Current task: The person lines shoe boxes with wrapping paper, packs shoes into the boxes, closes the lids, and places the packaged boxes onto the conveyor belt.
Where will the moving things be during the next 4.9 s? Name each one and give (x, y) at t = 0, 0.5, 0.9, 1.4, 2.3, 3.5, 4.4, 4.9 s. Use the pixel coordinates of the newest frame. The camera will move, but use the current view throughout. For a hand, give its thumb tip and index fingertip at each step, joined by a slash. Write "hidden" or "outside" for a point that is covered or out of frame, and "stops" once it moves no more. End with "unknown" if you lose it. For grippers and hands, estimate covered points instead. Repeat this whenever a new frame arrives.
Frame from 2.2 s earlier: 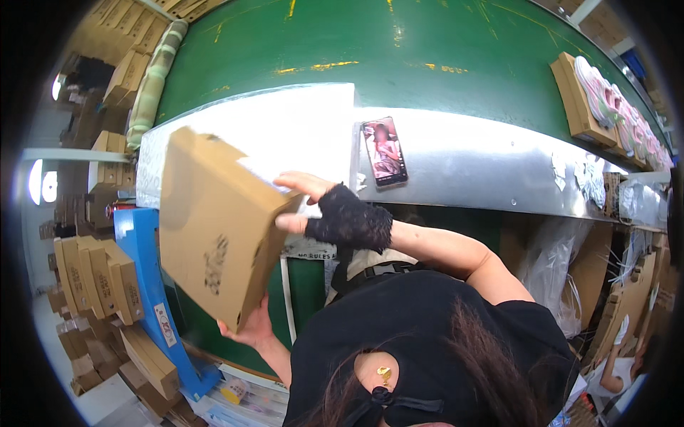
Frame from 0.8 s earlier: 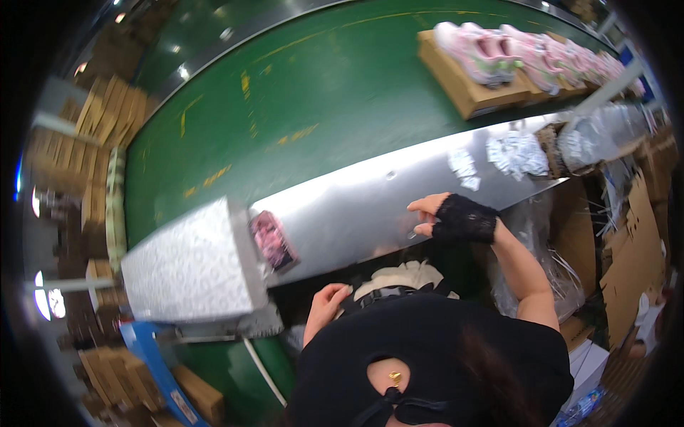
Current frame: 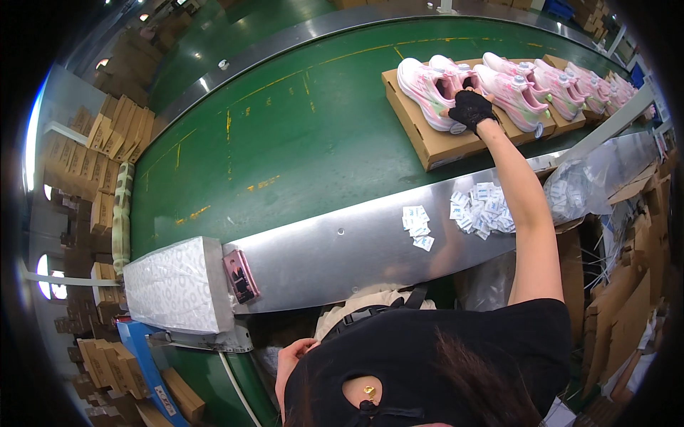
brown cardboard shoe box: (436, 120) (436, 120) (436, 120) (386, 126) (296, 157) stops
pink and white sneaker: (429, 94) (343, 183) (336, 283) (334, 277) (334, 277) (334, 277) (334, 277) (326, 281)
pink and white sneaker: (457, 80) (368, 150) (324, 245) (329, 241) stops
patterned white wrapping paper sheet: hidden hidden hidden hidden hidden (168, 233) (255, 138) (323, 129)
small white desiccant packet: hidden hidden hidden hidden (425, 221) (261, 198) hidden hidden
left hand: (317, 344)/(316, 342) (299, 282)/(290, 271) (361, 232)/(351, 229) (367, 220)/(349, 199) (266, 241)/(262, 235) (112, 254)/(103, 243) (255, 201)/(237, 187) (246, 183)/(252, 182)
right hand: (445, 118)/(450, 89) (385, 192)/(395, 166) (365, 252)/(364, 241) (403, 142)/(391, 131) (431, 221)/(432, 213) (284, 242)/(259, 205) (476, 123)/(475, 132) (356, 285)/(359, 286)

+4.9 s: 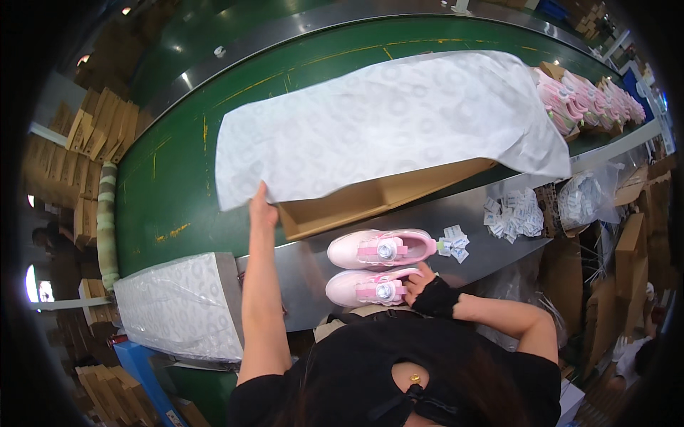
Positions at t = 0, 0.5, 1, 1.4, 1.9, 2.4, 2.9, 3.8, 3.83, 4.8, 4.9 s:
pink and white sneaker: (374, 288) (358, 141) (314, 202) hidden hidden hidden hidden hidden hidden hidden hidden
pink and white sneaker: (382, 249) (382, 249) (382, 249) (382, 249) (382, 249) (382, 249) (382, 249) (382, 249) (382, 249) (396, 245) (390, 254)
patterned white wrapping paper sheet: (390, 128) (396, 129) (412, 123) (356, 132) (303, 184) (337, 152) (330, 157) (348, 141) (349, 142) (334, 150) (330, 151)
left hand: (264, 179)/(269, 178) (269, 207)/(265, 204) (317, 178)/(312, 165) (337, 195)/(323, 171) (375, 258)/(366, 237) outside outside/(608, 397) (290, 204)/(381, 173) (292, 204)/(379, 173) (400, 263)/(387, 232) (389, 271)/(374, 243)
right hand: (407, 291)/(409, 291) (349, 165)/(355, 155) (368, 181)/(378, 163) (445, 278)/(441, 272) (540, 406)/(531, 412) (386, 182)/(375, 157) (395, 187)/(381, 165) (398, 192)/(389, 172) (397, 192)/(388, 172) (385, 195)/(389, 175) (389, 202)/(396, 188)

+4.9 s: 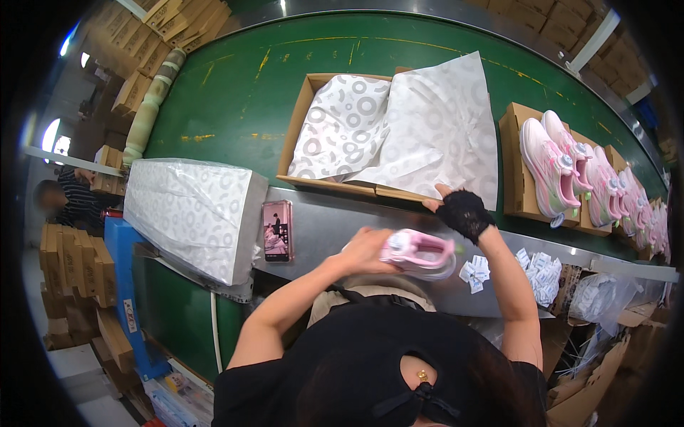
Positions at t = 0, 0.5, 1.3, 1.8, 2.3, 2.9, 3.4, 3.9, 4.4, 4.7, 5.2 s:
brown cardboard shoe box: (383, 136) (383, 136) (384, 127) (380, 133) (169, 255) (197, 373) hidden hidden hidden hidden hidden
brown cardboard shoe box: (534, 169) (534, 169) (534, 169) (534, 169) (534, 169) (534, 169) (534, 169) (534, 169) (511, 157) (477, 154) (445, 158)
pink and white sneaker: (406, 252) (342, 121) hidden hidden hidden hidden hidden hidden hidden hidden hidden
pink and white sneaker: (547, 169) (547, 169) (547, 169) (547, 169) (547, 169) (547, 169) (547, 169) (407, 255) (395, 275) stops
pink and white sneaker: (566, 152) (566, 152) (566, 152) (566, 152) (566, 152) (566, 152) (566, 152) (430, 216) (396, 232) stops
patterned white wrapping paper sheet: (398, 130) (414, 131) hidden hidden hidden hidden hidden hidden hidden hidden hidden
small white desiccant packet: hidden hidden hidden hidden hidden (439, 261) (361, 250) (364, 186) (421, 203) (449, 173) (400, 185)
left hand: (397, 267)/(396, 235) (329, 146)/(327, 126) (319, 143)/(328, 151) (324, 134)/(349, 137) (161, 296)/(173, 276) (406, 263)/(408, 263) (362, 253)/(364, 259) (361, 205)/(364, 207) (416, 202)/(410, 206) (432, 181)/(428, 175) (287, 186)/(280, 175)
right hand: (429, 204)/(441, 195) (433, 234)/(433, 220) (421, 181)/(412, 159) (428, 155)/(408, 128) (468, 262)/(474, 246) (446, 271)/(450, 258) (541, 197)/(551, 165) (455, 276)/(456, 266) (499, 200)/(505, 168) (534, 213)/(546, 193) (517, 254)/(508, 249)

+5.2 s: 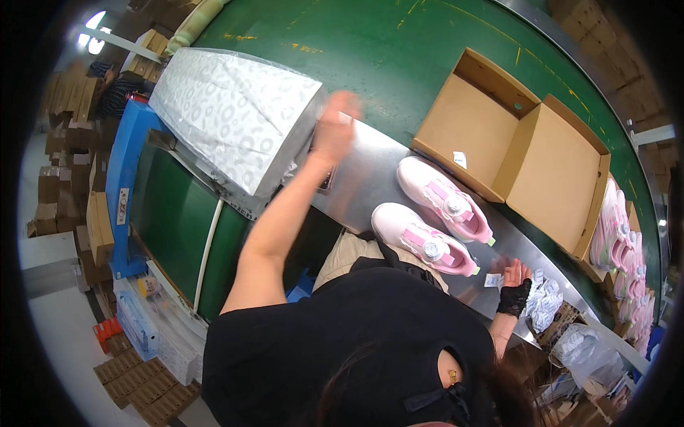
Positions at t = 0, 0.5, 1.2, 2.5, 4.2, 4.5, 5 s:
brown cardboard shoe box: (511, 153) (511, 153) (511, 153) (511, 153) (511, 153) (511, 153) (466, 96)
pink and white sneaker: (423, 239) (423, 239) (423, 239) (413, 220) hidden hidden hidden
pink and white sneaker: (445, 199) (445, 199) (445, 199) (445, 199) (433, 136) (448, 84) hidden
patterned white wrapping paper sheet: hidden (237, 111) (448, 111) (550, 154) (515, 104) stops
left hand: (353, 112)/(350, 99) (250, 124)/(241, 119) (428, 16)/outside (419, 103)/(418, 94) (424, 161)/(427, 130) (446, 71)/(448, 82) (405, 71)/(410, 81)
right hand: (531, 267)/(524, 260) (458, 179)/(462, 156) (438, 183)/(456, 129) (442, 252)/(453, 249) (472, 189)/(474, 160) (458, 217)/(459, 199) (483, 166)/(499, 149)

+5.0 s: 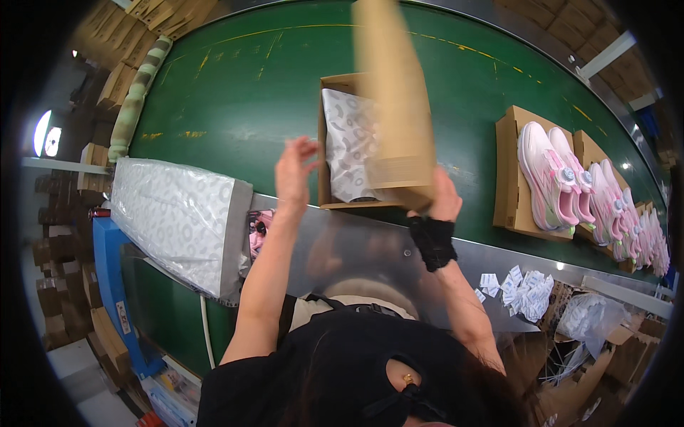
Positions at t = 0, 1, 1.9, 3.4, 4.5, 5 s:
brown cardboard shoe box: (376, 139) (322, 188) (168, 365) hidden hidden hidden
brown cardboard shoe box: (531, 179) (531, 179) (531, 179) (531, 179) (505, 174) (471, 176)
small white desiccant packet: hidden hidden (480, 279) (364, 266) (400, 213) (432, 192)
left hand: (304, 141)/(318, 141) (256, 198)/(284, 189) (307, 282)/(314, 277) (372, 270)/(375, 272) (401, 223)/(394, 222) (425, 203)/(416, 188)
right hand: (419, 202)/(430, 180) (436, 221)/(427, 183) (478, 281)/(485, 271) (513, 248)/(528, 229) (471, 238)/(471, 218) (525, 239)/(543, 221)

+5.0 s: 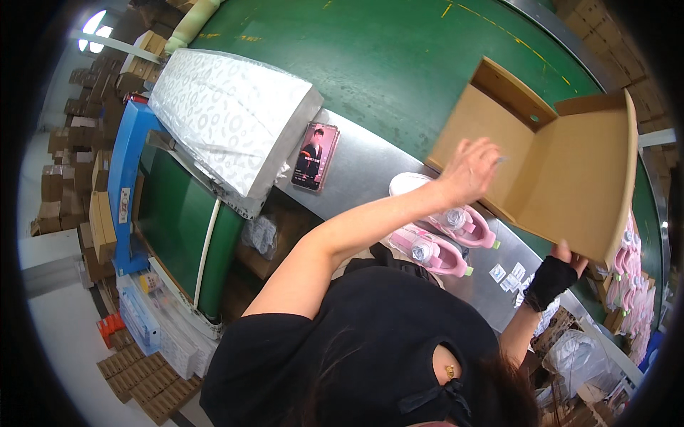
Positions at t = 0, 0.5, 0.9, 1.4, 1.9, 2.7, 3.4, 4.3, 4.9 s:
brown cardboard shoe box: (534, 160) (499, 148) stops
pink and white sneaker: (422, 248) (422, 248) (422, 248) (422, 248) (422, 248) (422, 248) (417, 198) (427, 99) (427, 99)
pink and white sneaker: (447, 213) (447, 213) (447, 213) (447, 213) (447, 213) (447, 213) (447, 213) (447, 213) (444, 198)
patterned white wrapping paper sheet: hidden hidden (228, 114) (227, 122) (523, 96) (478, 172) (510, 124) (507, 129) (495, 128)
small white desiccant packet: (499, 160) (447, 130) (447, 130) (447, 130) (447, 130) hidden hidden hidden hidden
left hand: (493, 164)/(489, 148) (351, 127)/(347, 114) (254, 130)/(242, 121) (162, 107)/(165, 112) (548, 63)/(536, 55) (367, 73)/(345, 36) (396, 72)/(386, 74) (429, 93)/(431, 84) (410, 76)/(411, 82)
right hand: (561, 239)/(579, 230) (520, 274)/(513, 269) (505, 217)/(508, 207) (442, 187)/(452, 163) (504, 164)/(515, 141) (592, 289)/(588, 283) (447, 237)/(452, 231) (472, 162)/(484, 150) (446, 230)/(461, 197)

